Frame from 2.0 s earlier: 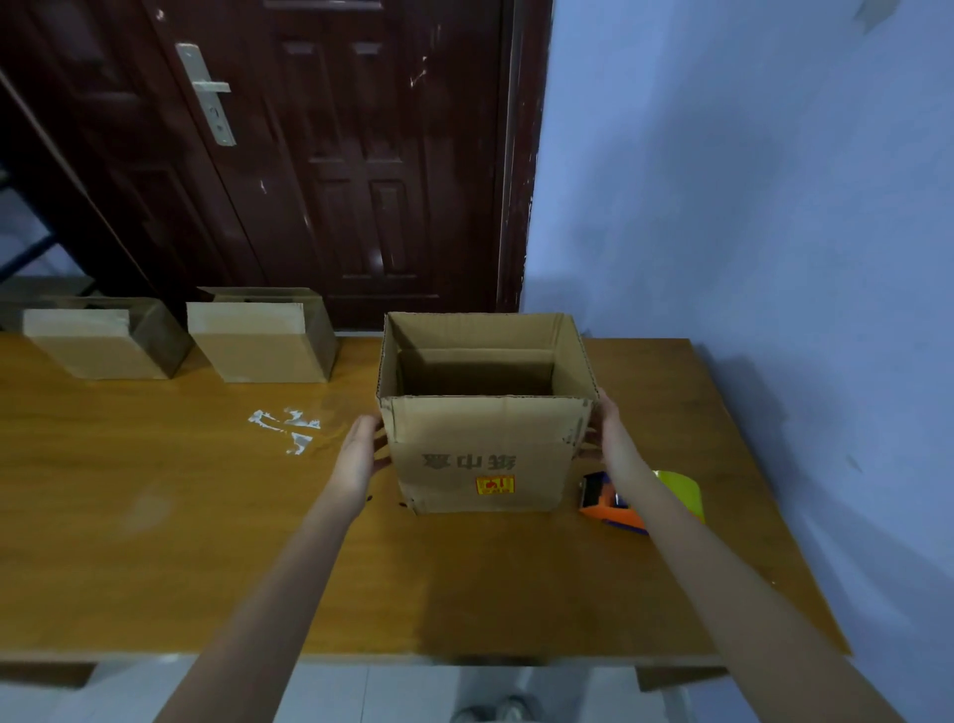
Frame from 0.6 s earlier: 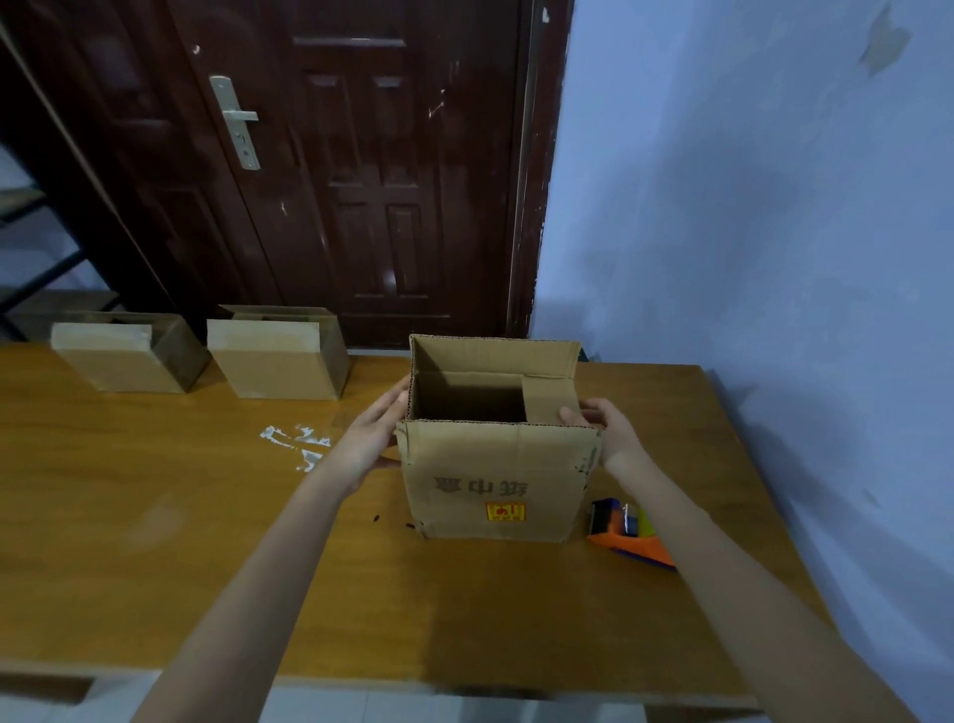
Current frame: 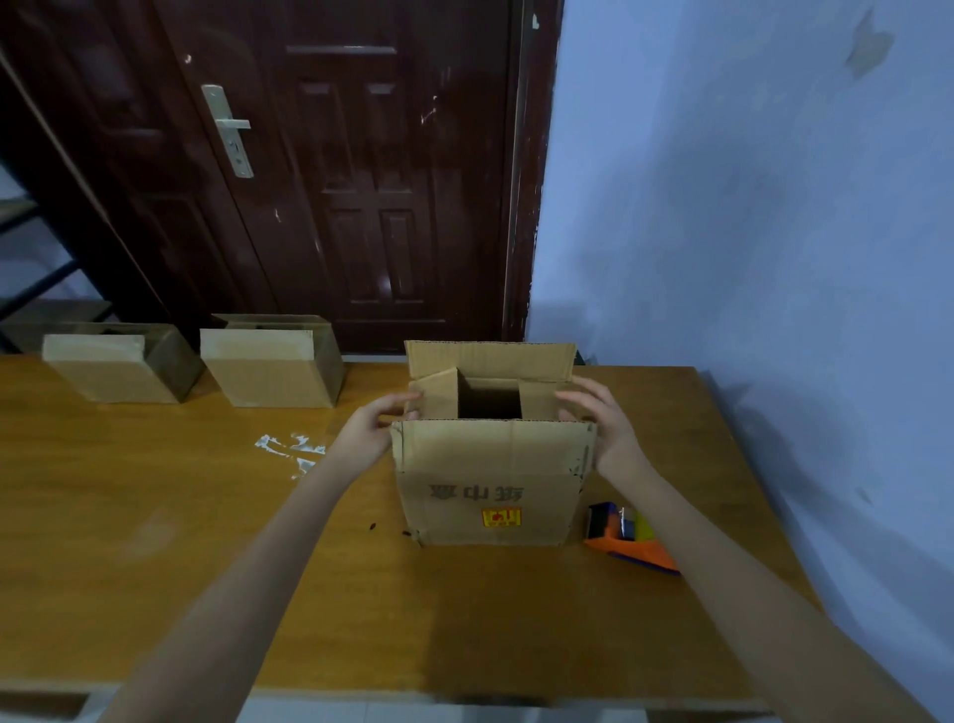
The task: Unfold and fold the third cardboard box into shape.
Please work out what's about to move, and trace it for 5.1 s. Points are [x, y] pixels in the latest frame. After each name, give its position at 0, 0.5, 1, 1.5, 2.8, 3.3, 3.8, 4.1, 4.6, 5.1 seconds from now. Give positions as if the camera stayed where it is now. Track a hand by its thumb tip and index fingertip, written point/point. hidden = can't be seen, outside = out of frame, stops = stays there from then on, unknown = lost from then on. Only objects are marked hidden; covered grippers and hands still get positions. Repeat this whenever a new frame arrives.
cardboard box with printed Chinese characters: [493, 447] [495, 450] [497, 451] [496, 454] [497, 461] [496, 459] [500, 420] [493, 446] [483, 485] [485, 473]
left hand: [419, 415]/[426, 392] [424, 435]/[427, 403] [417, 430]/[435, 423] [422, 425]/[412, 387] [429, 419]/[404, 414] [427, 428]/[407, 405] [430, 421]/[409, 347] [425, 471]/[403, 405] [413, 554]/[394, 502] [413, 538]/[398, 486]
right hand: [568, 414]/[557, 390] [566, 443]/[557, 412] [569, 452]/[564, 424] [563, 446]/[589, 352] [568, 408]/[561, 394] [564, 414]/[567, 388] [574, 430]/[594, 354] [562, 474]/[568, 415] [553, 519]/[550, 502] [544, 509]/[567, 497]

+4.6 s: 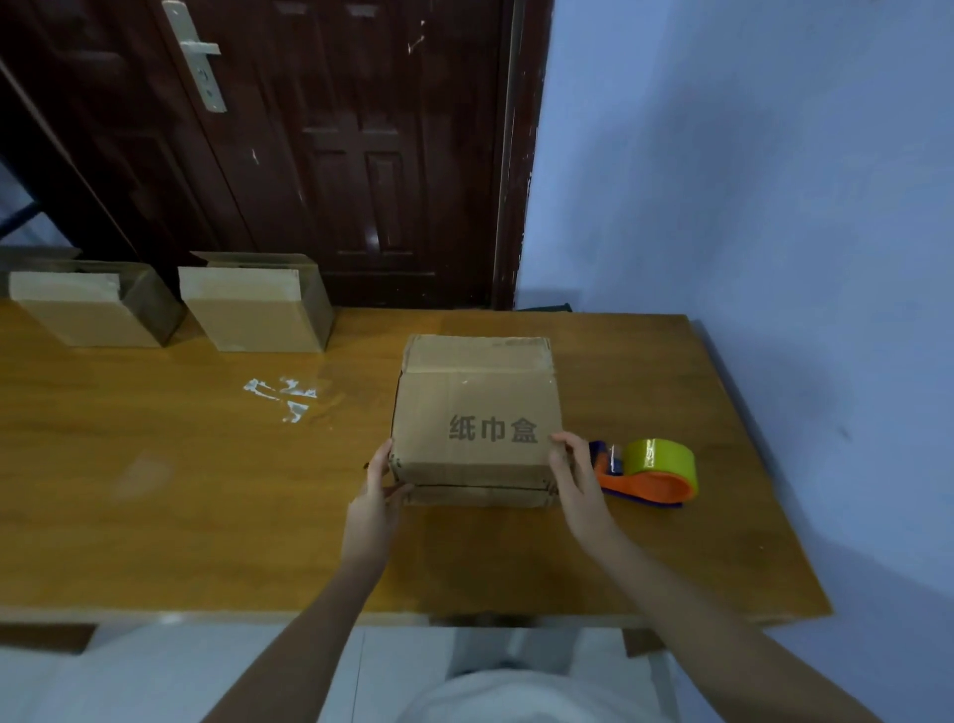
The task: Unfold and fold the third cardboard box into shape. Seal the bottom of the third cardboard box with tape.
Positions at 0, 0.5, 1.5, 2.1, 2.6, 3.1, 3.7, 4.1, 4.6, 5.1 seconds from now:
cardboard box with printed Chinese characters: [477, 422] [479, 413] [488, 430] [487, 450] [481, 447] [485, 453] [484, 452] [484, 454] [486, 457] [499, 452]
left hand: [408, 489]/[389, 439] [408, 474]/[392, 424] [416, 509]/[399, 462] [371, 472]/[386, 462] [413, 423]/[415, 398] [417, 443]/[417, 413] [414, 451]/[415, 425] [412, 449]/[377, 381] [419, 440]/[425, 433] [430, 438]/[439, 423]
right hand: [546, 452]/[543, 437] [538, 444]/[559, 436] [530, 515]/[557, 469] [581, 472]/[569, 454] [565, 426]/[556, 406] [565, 459]/[555, 425] [562, 467]/[560, 433] [553, 457]/[575, 368] [568, 452]/[557, 424] [655, 502]/[691, 445]

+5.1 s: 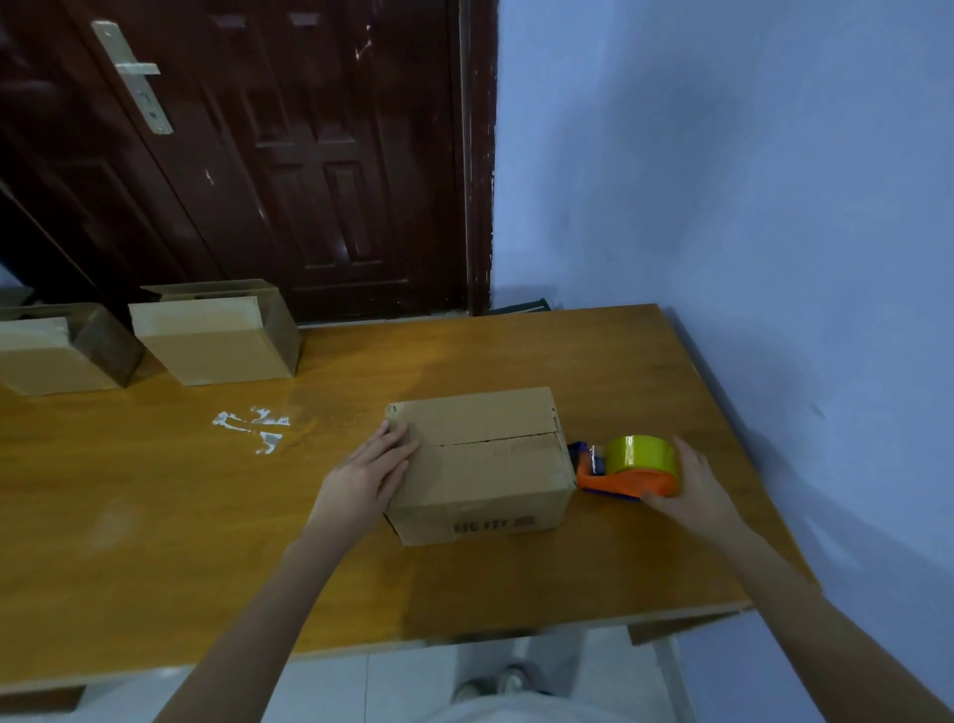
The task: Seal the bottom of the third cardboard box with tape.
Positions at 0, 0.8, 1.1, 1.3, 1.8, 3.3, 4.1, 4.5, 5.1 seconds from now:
orange and blue tape dispenser with yellow roll: [629, 467] [655, 452] [689, 395] [679, 369] [645, 361] [563, 310] [554, 346] [553, 342] [549, 370]
left hand: [405, 461]/[415, 442] [416, 447]/[422, 413] [484, 435]/[482, 382] [565, 430]/[557, 356] [563, 405]/[551, 359] [501, 363]/[503, 333] [518, 382]/[519, 372] [502, 371]/[517, 366] [468, 377]/[480, 375]
right hand: [639, 498]/[671, 438] [684, 469]/[694, 456] [715, 406]/[723, 402] [709, 379]/[712, 365] [652, 369]/[648, 363] [608, 301]/[582, 284] [602, 304]/[642, 284] [583, 319]/[609, 313] [572, 344]/[614, 336]

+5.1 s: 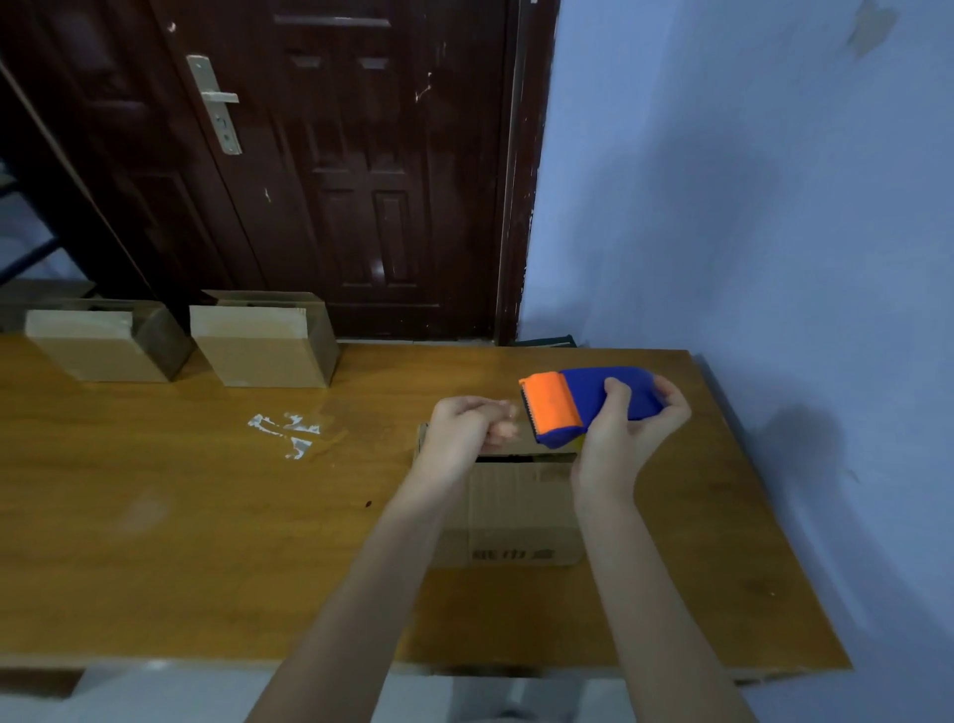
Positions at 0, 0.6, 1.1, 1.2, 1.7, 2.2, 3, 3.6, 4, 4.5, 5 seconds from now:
orange and blue tape dispenser with yellow roll: [590, 404] [530, 423] [536, 419] [534, 429] [518, 431] [513, 437] [515, 435] [527, 438] [542, 438] [611, 454] [605, 457]
left hand: [504, 404]/[516, 403] [449, 420]/[457, 442] [405, 426]/[401, 449] [408, 431]/[404, 452] [410, 432]/[404, 450] [408, 441]/[400, 458] [378, 480]/[366, 462] [475, 484]/[438, 442] [475, 484]/[443, 438] [478, 490]/[450, 439] [508, 493]/[488, 444]
right hand: [608, 382]/[649, 378] [547, 396]/[586, 394] [508, 405]/[561, 382] [502, 417]/[551, 395] [478, 425]/[512, 408] [470, 435]/[492, 423] [469, 436]/[492, 419] [506, 421]/[536, 407] [528, 417]/[566, 405] [576, 443]/[614, 431] [566, 446]/[597, 432]

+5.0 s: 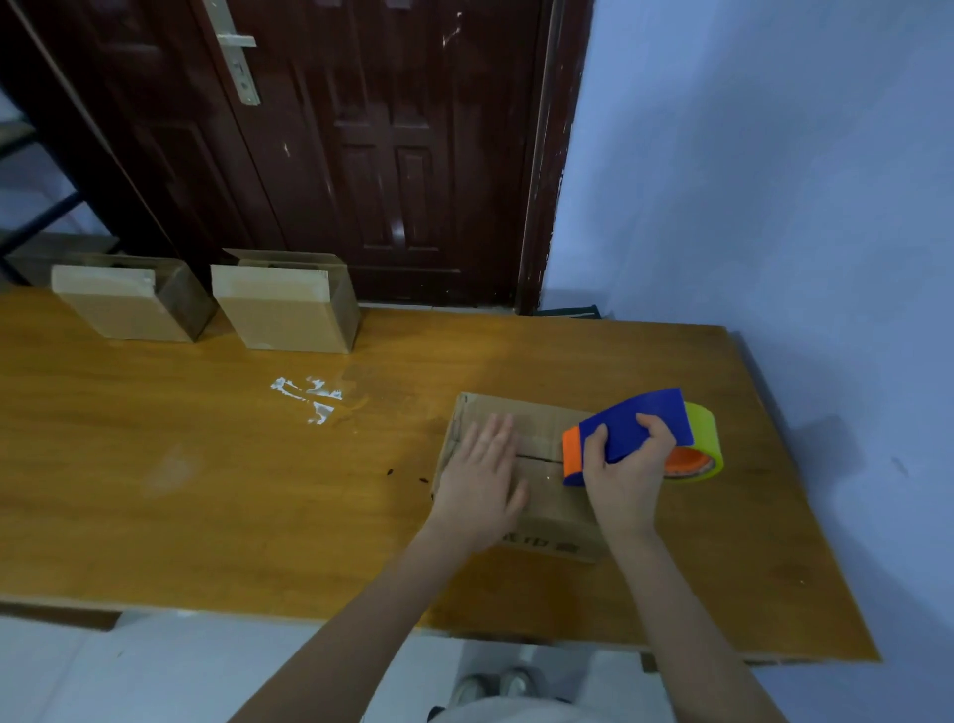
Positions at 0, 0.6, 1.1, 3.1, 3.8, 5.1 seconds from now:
cardboard box with printed Chinese characters: [534, 479] [500, 472] [495, 472] [520, 471] [521, 465] [539, 460]
orange and blue tape dispenser with yellow roll: [641, 438] [602, 428] [606, 430] [729, 493] [781, 401] [730, 483]
left hand: [537, 471]/[516, 419] [532, 478]/[510, 429] [531, 473]/[514, 425] [540, 473]/[531, 437] [603, 489]/[562, 438] [638, 513]/[631, 451]
right hand: [600, 425]/[633, 412] [564, 416]/[598, 401] [593, 408]/[637, 398] [706, 464]/[773, 463] [749, 368]/[840, 351] [695, 457]/[750, 446]

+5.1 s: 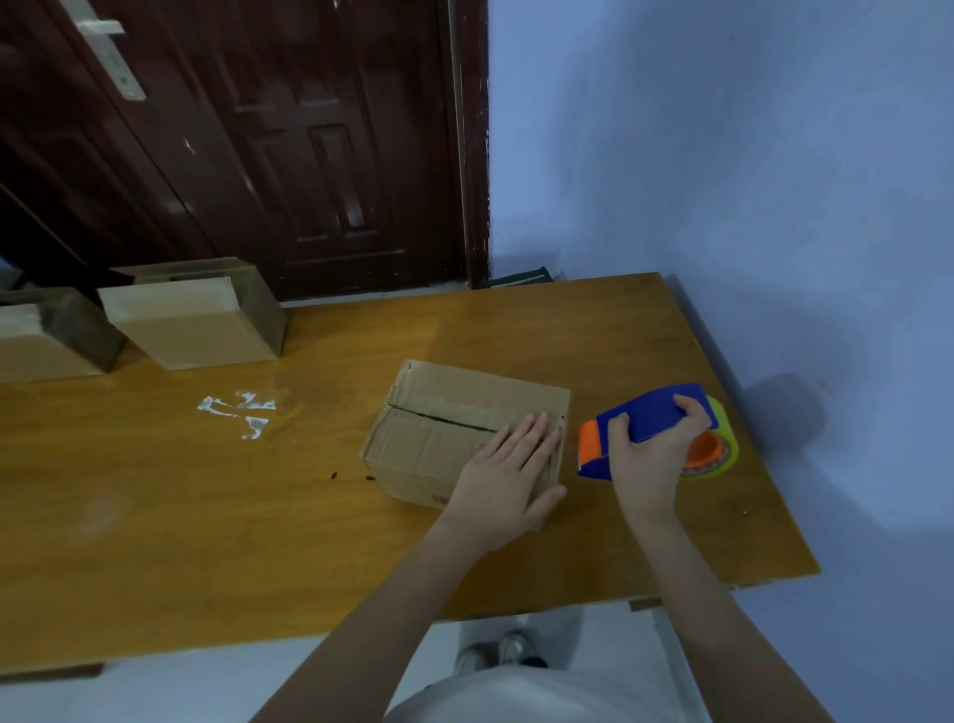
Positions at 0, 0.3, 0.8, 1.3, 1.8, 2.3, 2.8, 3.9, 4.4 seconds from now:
cardboard box with printed Chinese characters: [467, 443] [464, 443] [460, 449] [453, 452] stops
orange and blue tape dispenser with yellow roll: [656, 434] [645, 427] [634, 409] [613, 438] [650, 417] [671, 406] [660, 426] [643, 445] [655, 468]
left hand: [567, 480]/[557, 418] [568, 500]/[556, 423] [566, 482]/[556, 413] [556, 490]/[546, 414] [572, 484]/[544, 403] [623, 491]/[603, 389] [614, 436]/[609, 387] [589, 410]/[579, 422] [615, 390]/[591, 382]
right hand: [621, 413]/[671, 394] [610, 404]/[655, 383] [595, 394]/[636, 365] [571, 428]/[600, 398] [612, 400]/[647, 370] [640, 361]/[678, 345] [636, 370]/[669, 368] [664, 499]/[660, 406] [651, 506]/[686, 430]

